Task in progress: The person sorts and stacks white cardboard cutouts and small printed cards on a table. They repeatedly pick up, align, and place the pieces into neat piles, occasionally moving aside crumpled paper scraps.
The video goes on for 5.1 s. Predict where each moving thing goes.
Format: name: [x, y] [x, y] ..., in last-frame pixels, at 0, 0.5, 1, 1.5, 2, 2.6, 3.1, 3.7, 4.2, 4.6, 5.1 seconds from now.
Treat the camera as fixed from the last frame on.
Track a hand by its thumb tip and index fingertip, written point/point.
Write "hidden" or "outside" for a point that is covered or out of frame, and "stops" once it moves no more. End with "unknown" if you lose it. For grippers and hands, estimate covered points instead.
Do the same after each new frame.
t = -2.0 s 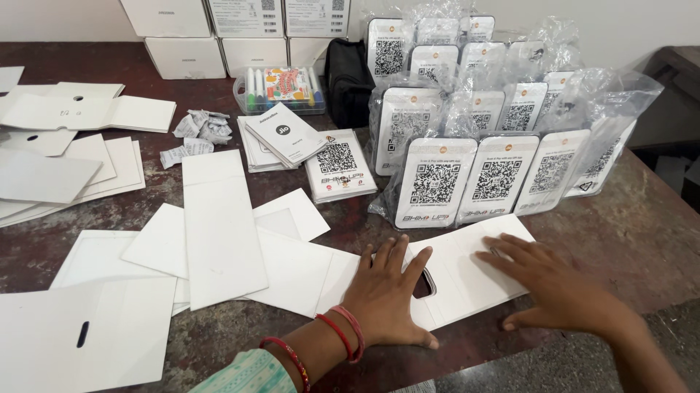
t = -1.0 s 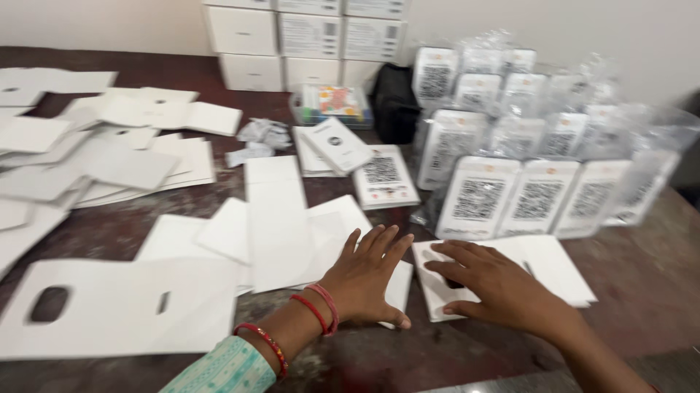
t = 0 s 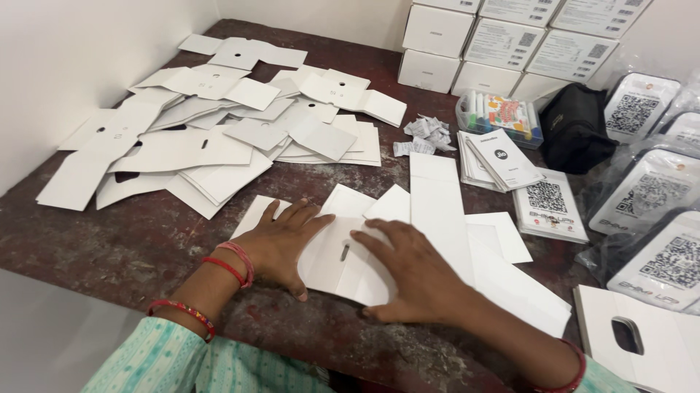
white slotted cardboard sleeve: [315, 251] [476, 267] outside outside [609, 284] stops
white slotted cardboard sleeve: [177, 150] [177, 150] [177, 150] [177, 150] [177, 150] [177, 150] [177, 150] [177, 150] [179, 150] [226, 157] [279, 160]
greyish cross-shaped cardboard cutout: [293, 131] [293, 131] [293, 131] [293, 131] [293, 131] [293, 131] [293, 131] [311, 123] [308, 124] [316, 111] [326, 114]
left hand: [296, 303]/[327, 216] [401, 307]/[432, 223] outside/[652, 291] outside/[637, 309] [613, 365]/[618, 273] [331, 172]/[298, 137] [282, 162]/[266, 130] [296, 156]/[296, 136] [249, 168]/[236, 140] [302, 162]/[294, 140] [327, 170]/[297, 138]
right hand: [373, 316]/[359, 234] [552, 342]/[528, 255] outside outside [651, 379]/[633, 315] [350, 226]/[351, 188] [335, 211]/[337, 184] [337, 213]/[337, 189] [338, 215]/[336, 190] [342, 201]/[346, 171] [361, 180]/[375, 153]

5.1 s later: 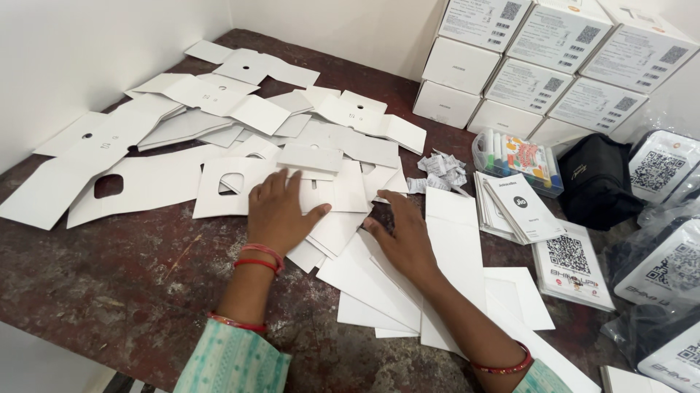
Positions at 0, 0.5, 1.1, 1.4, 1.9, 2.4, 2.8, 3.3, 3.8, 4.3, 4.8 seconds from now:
white slotted cardboard sleeve: [279, 188] [296, 191] [323, 191] [402, 190] [663, 353] outside outside outside stops
white slotted cardboard sleeve: hidden hidden [285, 188] [285, 188] [285, 188] [285, 188] [285, 188] [285, 188] [285, 188] [291, 192] [370, 209]
left hand: [330, 205]/[301, 168] [354, 224]/[341, 187] [374, 217]/[377, 201] [393, 241]/[395, 187] outside/[598, 304] outside outside outside/[660, 346] [359, 199]/[346, 180] [267, 172]/[256, 167] [394, 234]/[364, 178]
right hand: [365, 220]/[382, 192] [373, 216]/[388, 191] [393, 202]/[384, 194] [484, 212]/[472, 197] outside outside outside outside [398, 316]/[396, 263] [312, 247]/[329, 186] [404, 261]/[411, 196]

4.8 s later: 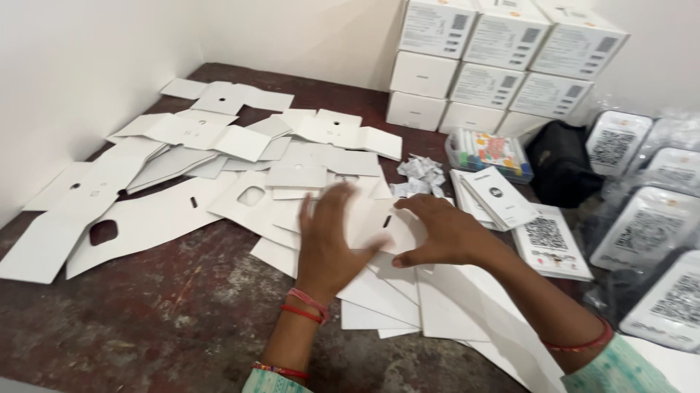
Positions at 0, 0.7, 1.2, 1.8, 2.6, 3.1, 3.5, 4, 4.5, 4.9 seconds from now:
white slotted cardboard sleeve: [361, 221] [620, 326] outside outside outside outside outside outside hidden hidden
white slotted cardboard sleeve: [279, 213] [279, 213] [279, 213] [279, 213] [279, 213] [294, 216] [370, 223] [582, 287] outside outside
left hand: [387, 242]/[353, 192] [532, 321]/[558, 302] outside outside [381, 259]/[366, 227] [303, 240]/[278, 219] [325, 251]/[335, 216] [561, 309]/[587, 289] outside outside
right hand: [400, 266]/[398, 204] outside/[681, 325] outside outside [475, 330]/[457, 276] [325, 273]/[338, 199] [441, 275]/[426, 205] outside/[669, 295] outside outside

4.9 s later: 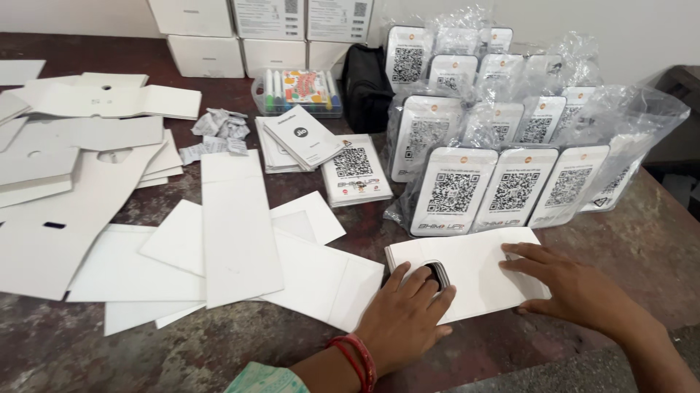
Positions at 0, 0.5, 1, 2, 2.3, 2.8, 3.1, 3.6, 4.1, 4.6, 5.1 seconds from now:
white slotted cardboard sleeve: [470, 274] [468, 260] [468, 260] [468, 260] [468, 260] [468, 260] [468, 260] hidden hidden hidden hidden
white slotted cardboard sleeve: [71, 218] [71, 218] [71, 218] [104, 159] [84, 168] [116, 166] [293, 201] [452, 264] [480, 276] [472, 277] [464, 276]
left hand: [451, 334]/[450, 288] [371, 264]/[358, 227] [79, 197]/[37, 185] [96, 192]/[83, 177] [185, 238]/[162, 217] [122, 198]/[15, 186] [246, 243]/[247, 212] [379, 293]/[404, 261] [423, 347]/[430, 291] [429, 338]/[427, 294] [444, 335]/[437, 281]
right hand: [526, 313]/[504, 261] [434, 288]/[405, 240] [165, 236]/[154, 196] [126, 155]/[136, 164] [159, 157]/[151, 151] [241, 169]/[201, 148] [384, 212]/[341, 184] [520, 283]/[492, 251] [522, 314]/[502, 283] [496, 318]/[485, 280] [488, 317]/[470, 262]

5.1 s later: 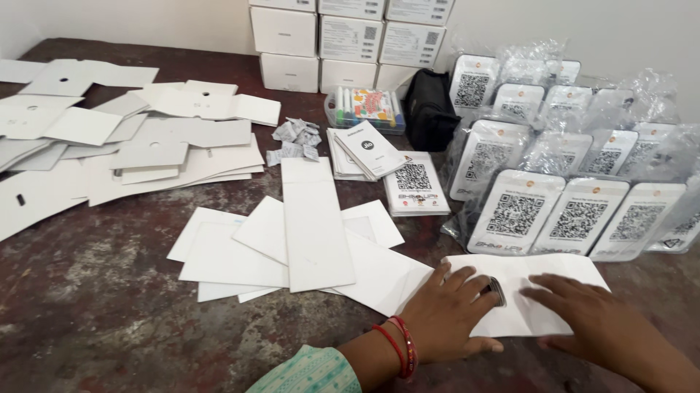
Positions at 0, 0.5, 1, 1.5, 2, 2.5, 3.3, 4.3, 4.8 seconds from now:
curved white slotted cardboard sleeve: [27, 200] [27, 200] [27, 200] [27, 200] [27, 200] outside outside outside outside
white cross-shaped cardboard cutout: [68, 76] [68, 76] [68, 76] [68, 76] [68, 76] [68, 76] [68, 76] [38, 84] outside
white cross-shaped cardboard cutout: [27, 120] [27, 120] [27, 120] [27, 120] [27, 120] [109, 145] [178, 196] [171, 203] [171, 203]
white cross-shaped cardboard cutout: [201, 104] [201, 104] [201, 104] [209, 96] [191, 97] [218, 121] [221, 151] stops
greyish cross-shaped cardboard cutout: [173, 139] [173, 139] [173, 139] [173, 139] [173, 139] [196, 162] [232, 199] [214, 213] [204, 222]
left hand: [500, 349]/[495, 297] [292, 215]/[281, 195] [32, 161]/outside outside outside [8, 163]/outside [71, 173]/[52, 162] [76, 175]/[62, 163] [59, 166]/[50, 156]
right hand: [542, 342]/[525, 286] [357, 298]/[336, 257] [234, 167]/[236, 138] [211, 91]/[232, 71] [163, 92]/[188, 75] [205, 125]/[189, 98] [177, 94]/[185, 92] [75, 130]/[88, 111] [150, 178]/[142, 146]

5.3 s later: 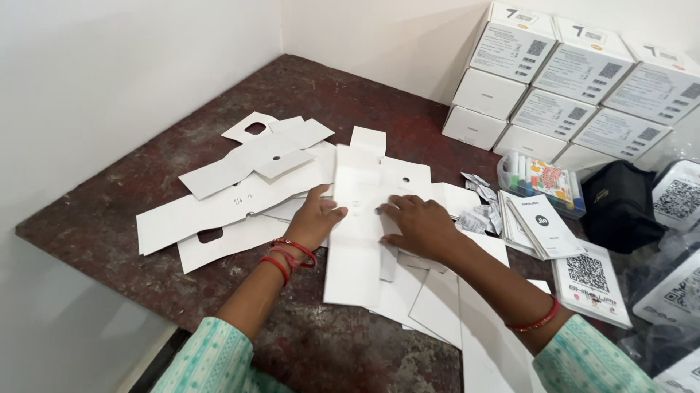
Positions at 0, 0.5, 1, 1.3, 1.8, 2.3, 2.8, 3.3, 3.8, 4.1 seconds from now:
white cross-shaped cardboard cutout: [357, 218] [409, 235] [389, 180] [436, 154] [431, 127] [432, 136] [432, 136] [432, 136] hidden hidden
white cross-shaped cardboard cutout: [402, 188] [402, 188] [402, 188] [402, 188] [402, 188] [398, 193] [396, 187] [421, 173] [463, 127] [450, 139]
left hand: [345, 211]/[326, 187] [397, 253]/[388, 225] [410, 211]/[396, 198] [468, 179]/[474, 176] [427, 215]/[420, 176] [405, 218]/[398, 179] [386, 222]/[378, 170] [378, 211]/[365, 161] [401, 203]/[391, 158] [407, 199]/[391, 162]
right hand: [384, 244]/[385, 208] [429, 282]/[428, 197] [460, 280]/[489, 209] [505, 175]/[502, 144] [476, 147]/[473, 131] [429, 212]/[423, 172] [437, 218]/[428, 161] [462, 201]/[459, 144] [484, 168]/[495, 123] [475, 174]/[484, 136]

